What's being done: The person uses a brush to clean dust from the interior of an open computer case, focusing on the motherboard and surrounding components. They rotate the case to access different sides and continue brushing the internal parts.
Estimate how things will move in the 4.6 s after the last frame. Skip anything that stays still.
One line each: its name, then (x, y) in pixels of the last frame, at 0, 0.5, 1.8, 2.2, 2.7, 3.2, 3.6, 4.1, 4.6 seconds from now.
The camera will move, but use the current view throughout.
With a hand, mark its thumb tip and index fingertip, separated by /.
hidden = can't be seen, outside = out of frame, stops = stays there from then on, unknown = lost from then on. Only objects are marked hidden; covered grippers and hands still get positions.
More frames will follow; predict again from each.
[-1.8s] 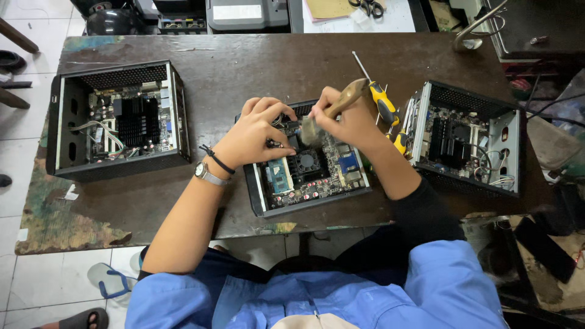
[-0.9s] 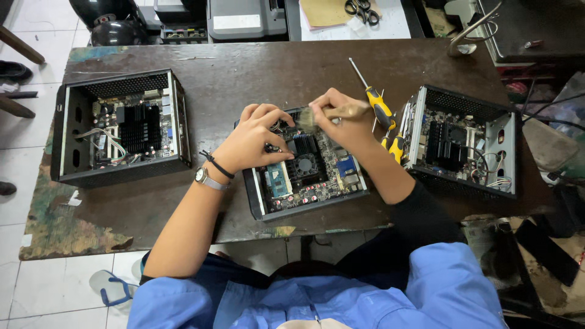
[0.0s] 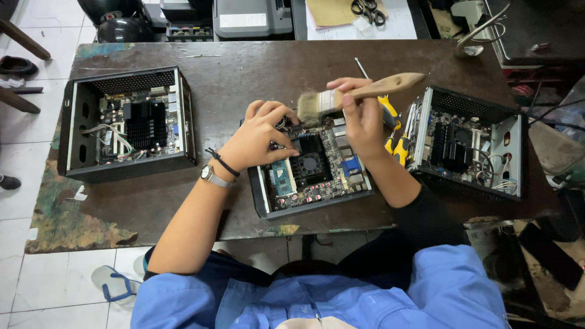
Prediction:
wooden-handled paintbrush: (358, 94) (315, 113) (317, 119) (317, 115) (317, 121) (347, 95) (298, 161) (304, 147) (309, 141)
left hand: (298, 154)/(288, 152) (296, 154)/(287, 152) (297, 156)/(286, 154) (297, 155)/(285, 153) (297, 155)/(287, 153) (296, 143)/(285, 137) (288, 133)/(282, 124) (273, 140)/(281, 121) (271, 142)/(271, 116)
right hand: (348, 95)/(341, 92) (308, 119)/(305, 118) (307, 123)/(304, 124) (308, 125)/(304, 123) (307, 130)/(304, 130) (337, 96)/(336, 95) (289, 173)/(290, 170) (293, 154)/(290, 149) (294, 147)/(293, 146)

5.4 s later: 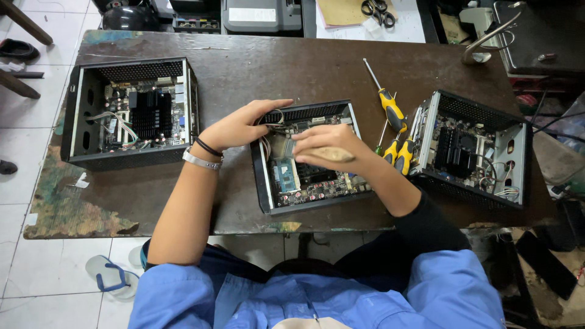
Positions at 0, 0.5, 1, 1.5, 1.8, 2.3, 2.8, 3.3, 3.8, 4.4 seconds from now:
wooden-handled paintbrush: (313, 152) (311, 150) (312, 154) (311, 158) (315, 148) (316, 151) (317, 152) (315, 154) (315, 158) (312, 164)
right hand: (298, 158)/(294, 155) (300, 156)/(294, 150) (300, 161)/(294, 156) (299, 168)/(292, 162) (298, 162)/(294, 158) (303, 158)/(298, 153) (305, 158)/(298, 153) (301, 161)/(296, 157) (301, 167)/(298, 165) (301, 175)/(292, 170)

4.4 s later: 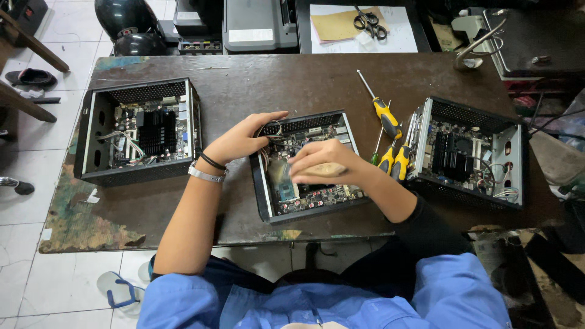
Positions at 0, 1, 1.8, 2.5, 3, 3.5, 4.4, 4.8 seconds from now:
wooden-handled paintbrush: (307, 171) (310, 166) (325, 129) (318, 134) (323, 127) (327, 124) (331, 121) (330, 116)
left hand: (266, 141)/(288, 113) (272, 153)/(291, 114) (281, 160)/(274, 158) (281, 161)/(274, 159) (281, 160)/(275, 158) (281, 161)/(274, 158) (280, 157)/(294, 147) (287, 140)/(278, 141)
right hand: (297, 182)/(288, 177) (296, 177)/(293, 176) (309, 129)/(309, 129) (307, 136)/(307, 140) (318, 124)/(323, 128) (319, 122)/(326, 128) (323, 117)/(332, 120) (328, 113)/(329, 118)

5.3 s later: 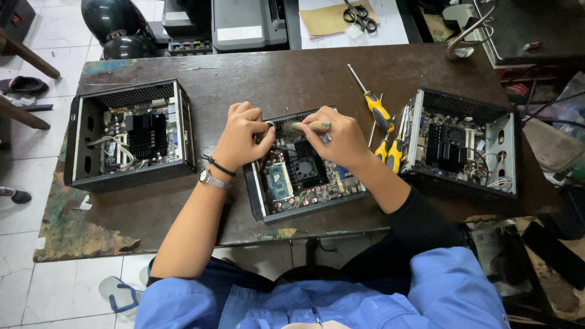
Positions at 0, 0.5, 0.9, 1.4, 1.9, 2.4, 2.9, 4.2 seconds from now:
wooden-handled paintbrush: (306, 127) (311, 133) (304, 138) (309, 136) (314, 130) (310, 129) (311, 134) (329, 131)
left hand: (275, 131)/(260, 141) (274, 127)/(260, 140) (273, 139)/(266, 130) stops
right hand: (303, 125)/(311, 134) (309, 130)/(308, 133) (297, 139)/(290, 138) (301, 135)/(298, 135) (318, 124)/(320, 130) (309, 125)/(310, 131) (308, 130)/(309, 134) (317, 125)/(324, 121)

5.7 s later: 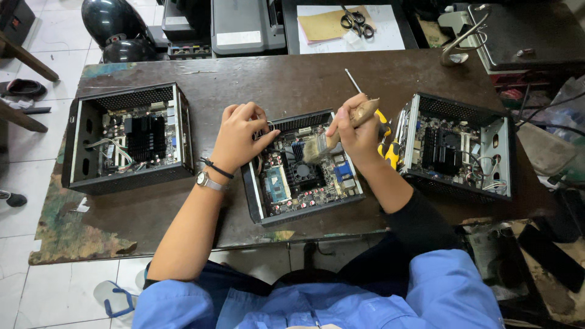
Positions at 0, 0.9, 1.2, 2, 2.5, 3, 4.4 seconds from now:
wooden-handled paintbrush: (340, 132) (326, 133) (319, 143) (330, 129) (327, 134) (322, 144) (316, 144)
right hand: (340, 109)/(342, 118) (307, 133)/(306, 147) (303, 151)/(309, 172) (309, 128)/(306, 146) (309, 137)/(307, 155) (302, 148)/(304, 162) (303, 146)/(305, 158)

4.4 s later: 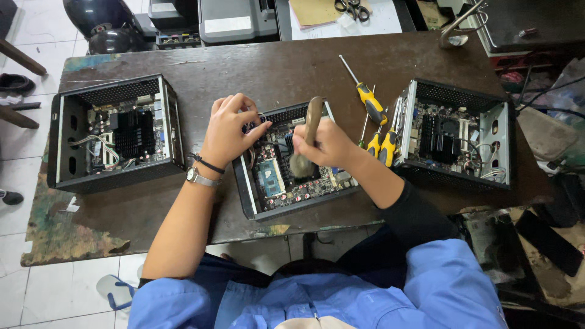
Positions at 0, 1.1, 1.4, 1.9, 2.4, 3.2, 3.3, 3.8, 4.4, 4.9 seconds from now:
wooden-handled paintbrush: (308, 136) (310, 135) (311, 142) (312, 134) (317, 122) (313, 126) (313, 125) (308, 133) stops
right hand: (294, 139)/(297, 151) (295, 135)/(297, 143) (290, 149)/(289, 161) (297, 132)/(302, 145) (302, 118)/(302, 136) (295, 125)/(299, 136) (296, 125)/(299, 133) (289, 147)/(295, 143) (288, 148)/(297, 144) (284, 150)/(296, 143)

